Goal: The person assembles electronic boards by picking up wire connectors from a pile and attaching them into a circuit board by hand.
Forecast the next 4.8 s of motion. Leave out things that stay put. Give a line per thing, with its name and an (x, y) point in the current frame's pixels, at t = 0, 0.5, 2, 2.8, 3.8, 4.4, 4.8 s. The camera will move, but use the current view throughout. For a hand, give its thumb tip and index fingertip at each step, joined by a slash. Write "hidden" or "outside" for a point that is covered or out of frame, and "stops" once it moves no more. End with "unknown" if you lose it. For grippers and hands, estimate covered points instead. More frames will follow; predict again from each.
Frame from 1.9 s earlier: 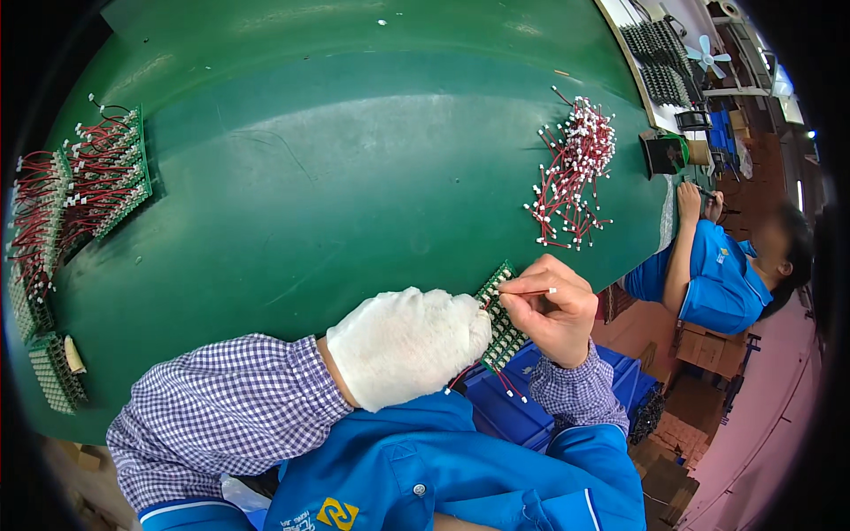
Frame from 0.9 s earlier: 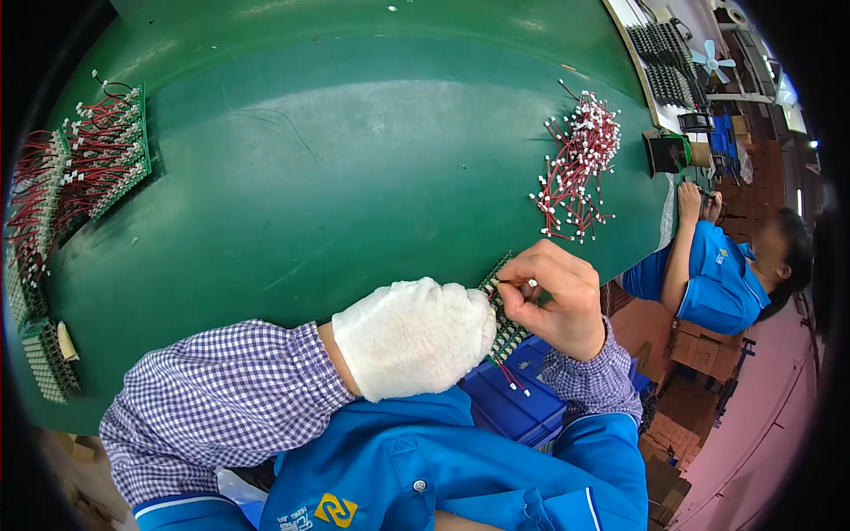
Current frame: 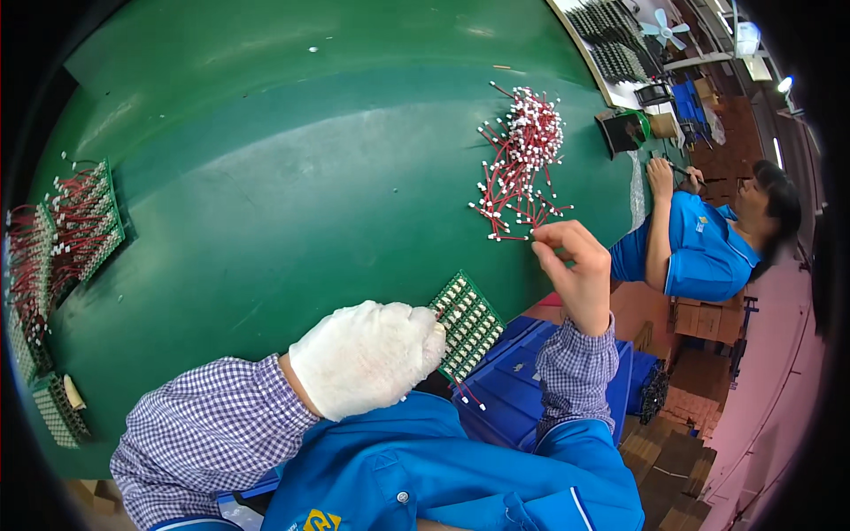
red wire with white connectors: (511, 238) (535, 245) (494, 296) (491, 304) hidden hidden hidden
red wire with white connectors: hidden hidden hidden hidden hidden (536, 229) (541, 252)
left hand: (411, 350)/(415, 339) (410, 348)/(413, 336) (429, 353)/(423, 342) (435, 349)/(431, 340) (432, 348)/(424, 334) (429, 346)/(423, 332) (425, 350)/(418, 338)
right hand: (538, 253)/(538, 240) (536, 259)/(535, 252) (484, 297)/(477, 293) (488, 302)/(478, 294) (518, 235)/(511, 215) (554, 232)/(543, 210) (550, 260)/(548, 240)

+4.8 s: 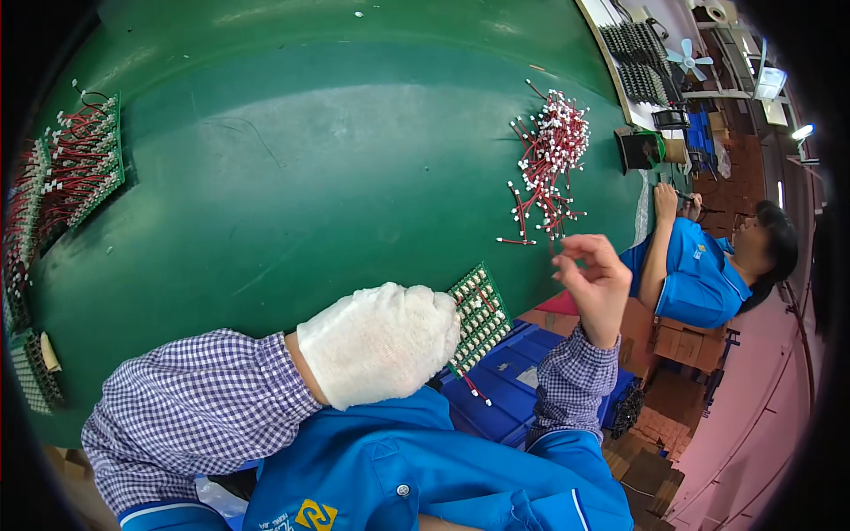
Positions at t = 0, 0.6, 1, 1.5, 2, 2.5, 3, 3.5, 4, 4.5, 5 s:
red wire with white connectors: (554, 256) (505, 243) (495, 241) (428, 269) (444, 227) (457, 223) (509, 206) (493, 236) (522, 247) (528, 284) (521, 301)
left hand: (433, 339)/(426, 327) (467, 271)/(483, 214) (467, 245)/(478, 216) (399, 244)/(420, 224) (413, 221)/(418, 212) (421, 211)/(434, 201) (422, 180)/(458, 155) (449, 244)/(460, 221) (497, 245)/(530, 227) (483, 309)/(512, 265) (444, 332)/(464, 316)
right hand: (561, 265)/(563, 245) (524, 268)/(532, 247) (501, 275)/(506, 254) (487, 274)/(489, 258) (485, 257)/(497, 233) (474, 245)/(479, 237) (528, 237)/(519, 236) (518, 262)/(502, 258) (514, 278)/(518, 257) (523, 281)/(534, 266) (499, 305)/(502, 303)

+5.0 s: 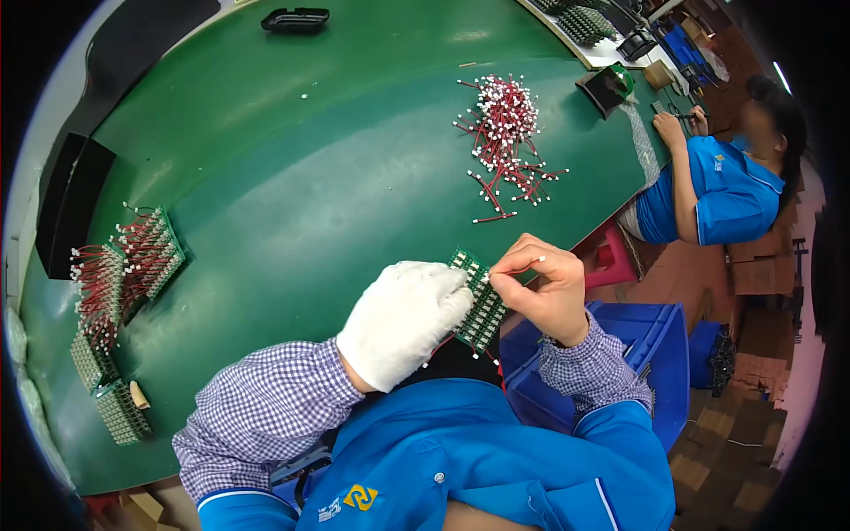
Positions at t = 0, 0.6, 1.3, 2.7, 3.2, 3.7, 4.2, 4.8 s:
red wire with white connectors: (515, 268) (488, 240) (494, 242) (486, 230) (469, 244) hidden hidden hidden
red wire with white connectors: (494, 218) (494, 218) (494, 218) (494, 218) (494, 218) (494, 218) (494, 218) (537, 230)
left hand: (453, 315)/(464, 296) (429, 285)/(430, 270) (432, 285)/(439, 265) (432, 285)/(436, 272) stops
right hand: (497, 279)/(496, 275) (473, 253)/(469, 247) (479, 247)/(472, 243) (484, 252)/(481, 245) (480, 246)/(466, 240) (514, 216)/(508, 203) (540, 224)/(534, 208) (541, 230)/(539, 222)

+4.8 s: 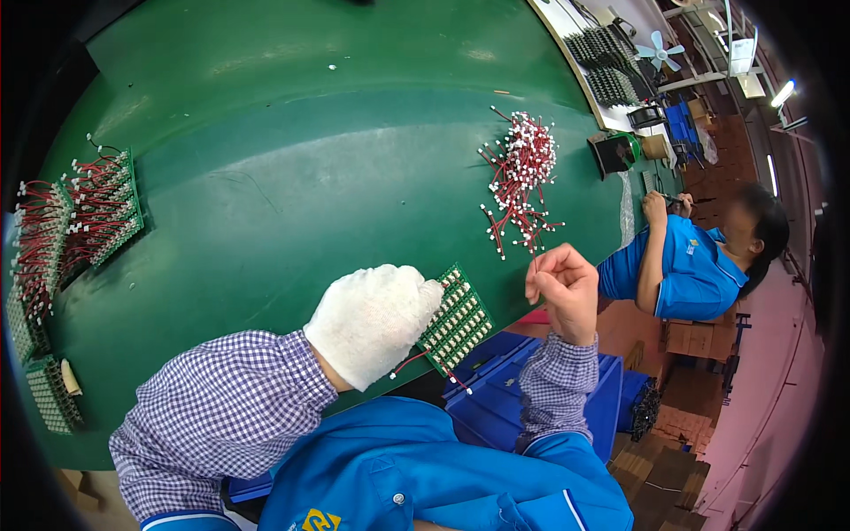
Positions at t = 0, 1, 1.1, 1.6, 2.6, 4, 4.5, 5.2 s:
green circuit board panel: (450, 320) (453, 324) (452, 324) (455, 324) (465, 318) (469, 312) stops
red wire with white connectors: (535, 280) (528, 268) (527, 268) (524, 279) (498, 288) stops
left hand: (414, 306)/(419, 298) (415, 310)/(425, 299) (416, 310)/(424, 300) (417, 309)/(421, 300) (439, 325)/(426, 319) (444, 323)/(431, 317) stops
right hand: (531, 276)/(531, 268) (512, 276)/(513, 273) (511, 276)/(513, 273) (511, 277)/(514, 273) (483, 292)/(484, 284) stops

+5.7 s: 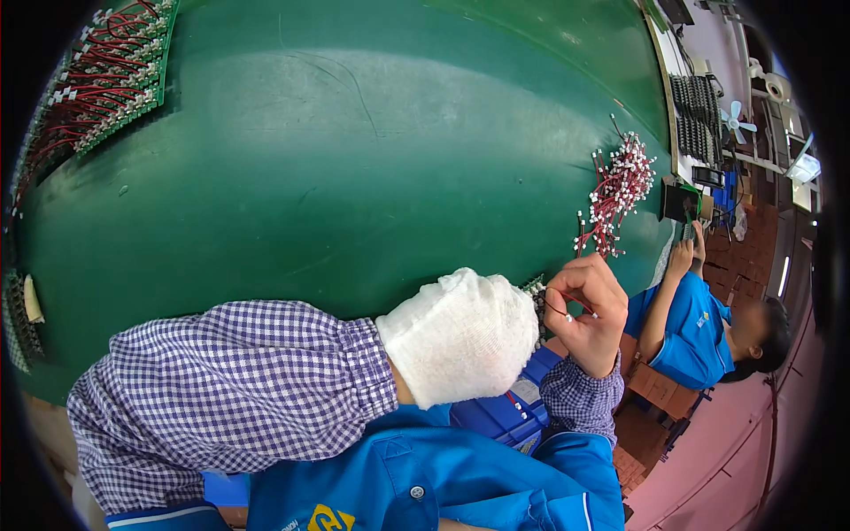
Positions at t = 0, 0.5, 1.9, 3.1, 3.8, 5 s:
green circuit board panel: (535, 315) (533, 315) (506, 332) (509, 307) stops
red wire with white connectors: (566, 305) (563, 306) (582, 290) (572, 277) stops
left hand: (507, 329)/(492, 313) (504, 325)/(491, 313) (476, 306)/(477, 292) (487, 270)/(484, 265) (491, 269)/(483, 266) (496, 273)/(484, 269)
right hand: (550, 300)/(555, 292) (549, 299)/(554, 294) (533, 295)/(539, 293) (589, 276)/(594, 272) (595, 280)/(596, 272) (568, 275)/(567, 277)

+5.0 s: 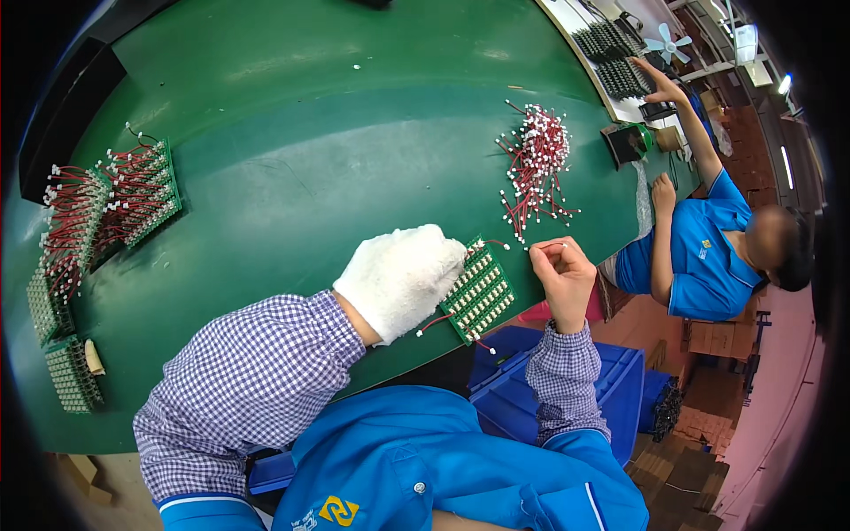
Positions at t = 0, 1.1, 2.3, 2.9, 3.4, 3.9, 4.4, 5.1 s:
red wire with white connectors: (546, 246) (491, 283) (447, 290) hidden hidden hidden hidden hidden
red wire with white connectors: hidden hidden hidden hidden (547, 212) (568, 212) (560, 244) (498, 281)
left hand: (447, 266)/(438, 267) (444, 268)/(449, 258) (441, 267)/(452, 255) (443, 263)/(451, 252) (438, 262)/(453, 253) (443, 266)/(450, 257) stops
right hand: (534, 251)/(534, 254) (474, 293)/(477, 293) (466, 291)/(461, 280) (525, 235)/(530, 219) (554, 220)/(553, 208) (574, 217)/(577, 207) (550, 245)/(551, 240) (482, 290)/(480, 287)

